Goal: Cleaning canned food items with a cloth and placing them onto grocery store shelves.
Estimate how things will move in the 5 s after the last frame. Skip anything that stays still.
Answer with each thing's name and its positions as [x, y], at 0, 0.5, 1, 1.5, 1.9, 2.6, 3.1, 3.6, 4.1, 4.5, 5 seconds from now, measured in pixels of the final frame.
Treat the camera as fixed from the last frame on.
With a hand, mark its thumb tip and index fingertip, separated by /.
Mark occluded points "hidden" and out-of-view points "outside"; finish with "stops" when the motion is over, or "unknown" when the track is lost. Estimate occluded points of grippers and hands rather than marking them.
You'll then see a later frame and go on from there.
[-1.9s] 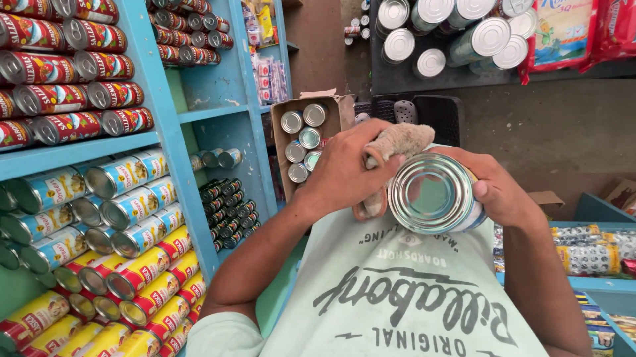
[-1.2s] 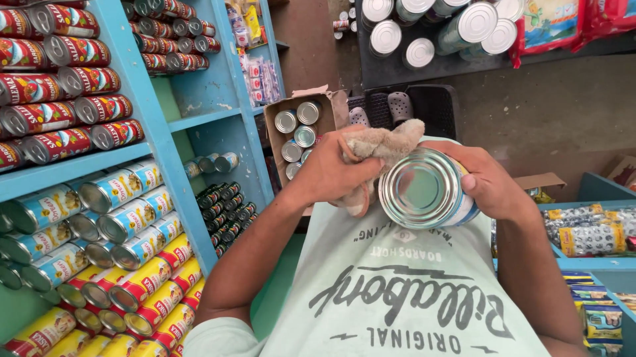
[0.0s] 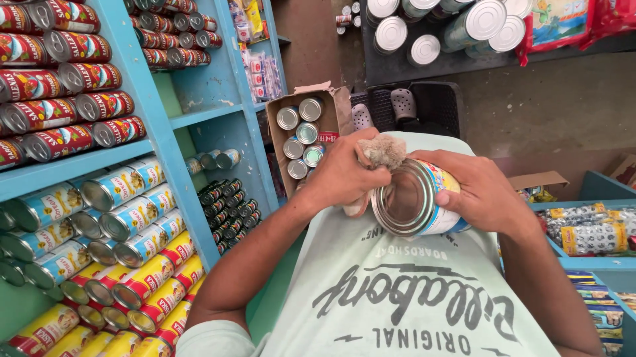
blue Today's mixed fruit can: [417, 198] [422, 203] [422, 212] [427, 214] [426, 204] [426, 203] [434, 173] [395, 184] [400, 177] [401, 176] [394, 186]
beige cleaning cloth: [379, 157] [381, 168] [411, 162] [415, 171] [404, 163] [371, 181] [383, 142] [364, 147] [355, 160] [347, 177] [368, 144]
left hand: [381, 173]/[376, 159] [381, 184]/[377, 163] [415, 170]/[413, 167] [440, 197]/[426, 191] [404, 179]/[399, 156] [384, 186]/[390, 175] [388, 157]/[395, 143] [371, 160]/[360, 155] [369, 167]/[362, 150] [365, 182]/[361, 165] [362, 156]/[364, 135]
right hand: [434, 202]/[414, 163] [448, 202]/[418, 168] [463, 164]/[420, 173] [448, 162]/[423, 189] [470, 171]/[408, 178] [430, 244]/[426, 167] [419, 222]/[463, 143] [396, 230]/[405, 149] [403, 224]/[406, 143] [399, 224]/[405, 141] [395, 233]/[394, 151]

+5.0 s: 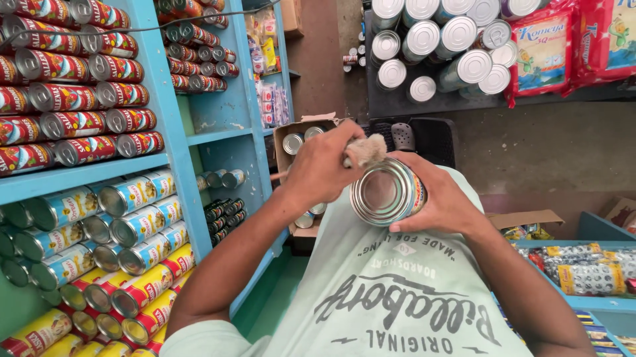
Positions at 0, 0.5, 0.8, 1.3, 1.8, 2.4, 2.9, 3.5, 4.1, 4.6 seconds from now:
blue Today's mixed fruit can: [389, 192] [384, 202] [390, 193] [403, 196] [399, 182] [410, 198] [432, 174] [434, 170] [444, 184] [431, 205]
beige cleaning cloth: [364, 152] [364, 108] [349, 148] [382, 176] [390, 219] [402, 184] [343, 163] [416, 227] [423, 224] [385, 149]
left hand: [357, 163]/[360, 143] [369, 121]/[365, 96] [357, 167]/[357, 145] [369, 187]/[385, 165] [380, 229]/[382, 213] [408, 197]/[397, 180] [357, 157]/[354, 146] [411, 248]/[427, 223] [427, 236]/[434, 221] [399, 158]/[402, 142]
right hand: [388, 237]/[389, 159] [387, 249]/[383, 169] [393, 242]/[390, 161] [393, 237]/[394, 160] [394, 232]/[396, 158] [391, 232]/[391, 155] [452, 185]/[432, 142] [490, 154]/[440, 149] [496, 172]/[436, 155] [491, 185]/[442, 170]

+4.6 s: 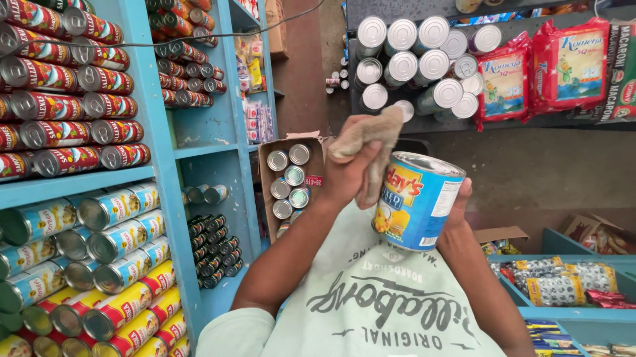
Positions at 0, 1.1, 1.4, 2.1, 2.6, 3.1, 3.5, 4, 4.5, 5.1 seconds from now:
blue Today's mixed fruit can: [417, 200] [413, 189] [409, 164] [409, 164] [417, 169] [423, 186] [424, 189] [425, 178] [419, 185] [397, 160]
beige cleaning cloth: [370, 147] [407, 154] [423, 204] [425, 211] [423, 203] [406, 170] [409, 188] [422, 230] [396, 166] [423, 183]
left hand: [384, 154]/[386, 138] [413, 166]/[415, 157] [426, 209]/[428, 202] [428, 215]/[429, 205] [427, 214]/[427, 202] [411, 191]/[414, 172] [411, 202]/[413, 189] [421, 236]/[426, 226] [401, 201]/[407, 171] [452, 233]/[448, 199]
right hand: [473, 177]/[427, 166] [448, 161]/[413, 159] [447, 151]/[422, 163] [451, 155]/[409, 155] [457, 161]/[413, 155] [459, 152]/[413, 145] [450, 160]/[414, 157] [462, 149]/[412, 147] [456, 157]/[419, 154] [457, 154]/[416, 147]

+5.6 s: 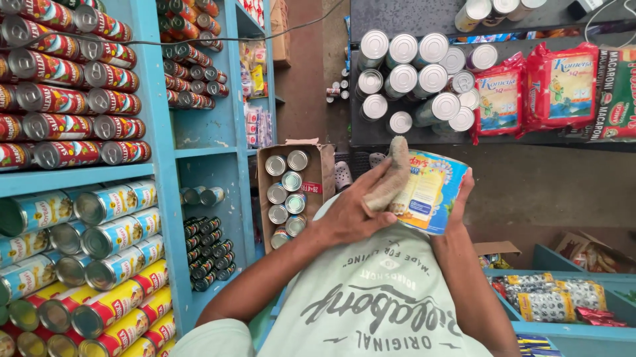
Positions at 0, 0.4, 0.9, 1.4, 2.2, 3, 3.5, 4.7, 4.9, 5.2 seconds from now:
blue Today's mixed fruit can: [429, 192] [432, 185] [436, 175] [442, 172] [425, 191] [421, 193] [430, 200] [404, 192] [464, 163] [471, 154]
beige cleaning cloth: [389, 178] [427, 188] [398, 177] [415, 183] [403, 160] [396, 158] [418, 170] [356, 184] [369, 195] [368, 177]
left hand: [400, 222]/[402, 171] [444, 244]/[453, 206] [409, 218]/[412, 180] [412, 234]/[432, 193] [416, 191]/[415, 155] [406, 180]/[401, 144] [419, 215]/[431, 180] [352, 176]/[362, 176] [356, 179]/[370, 174] [371, 184]/[368, 167]
right hand: [471, 173]/[429, 156] [465, 178]/[425, 157] [481, 174]/[445, 151] [468, 175]/[426, 152] [459, 174]/[428, 164] [461, 178]/[429, 166] [462, 181]/[424, 160] [457, 194]/[412, 167] [520, 178]/[467, 137] [529, 162]/[476, 129]

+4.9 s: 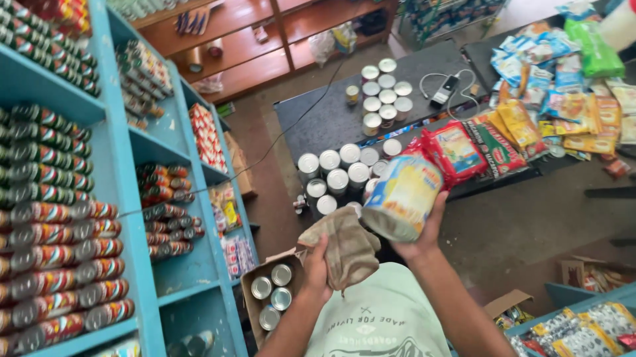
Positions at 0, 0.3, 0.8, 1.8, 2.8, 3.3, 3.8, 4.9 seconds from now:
blue Today's mixed fruit can: [402, 196] [407, 187] [406, 184] [383, 227] hidden hidden outside outside
beige cleaning cloth: [343, 246] [330, 233] [378, 251] [320, 254] [308, 328] outside outside outside
left hand: [326, 236]/[340, 227] [333, 238]/[329, 224] [392, 270]/[388, 245] [319, 264]/[316, 239] [304, 308]/[310, 287] unknown
right hand: [446, 195]/[398, 174] [448, 180]/[405, 165] [443, 197]/[404, 172] [408, 243]/[389, 199] unknown

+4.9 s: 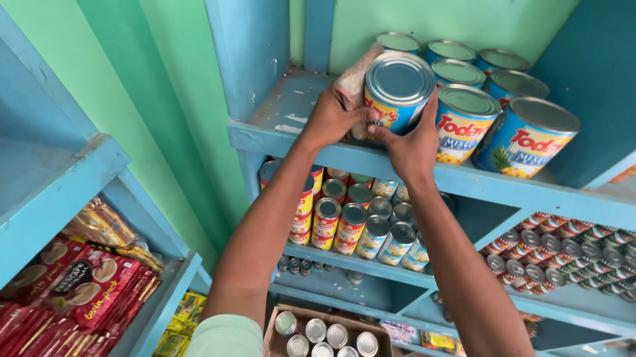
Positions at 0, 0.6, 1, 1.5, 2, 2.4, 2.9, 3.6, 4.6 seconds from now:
blue Today's mixed fruit can: [397, 96] [389, 112] [389, 113] [384, 114] [389, 117] [386, 115] [389, 118] stops
beige cleaning cloth: [356, 81] [351, 98] [349, 100] [337, 97] [355, 107] [349, 109] [354, 113] [348, 117] [353, 121]
left hand: [375, 119]/[365, 107] [377, 122]/[373, 84] [371, 125]/[370, 90] [353, 114]/[352, 85] [374, 142]/[360, 104] [366, 151]/[363, 103] [365, 151]/[361, 104] [365, 154]/[352, 127] [369, 155]/[361, 113]
right hand: [365, 126]/[434, 76] [378, 139]/[425, 103] [383, 147]/[418, 122] [369, 172]/[385, 149] [366, 175]/[403, 137] [371, 184]/[403, 141] [373, 187]/[406, 143] stops

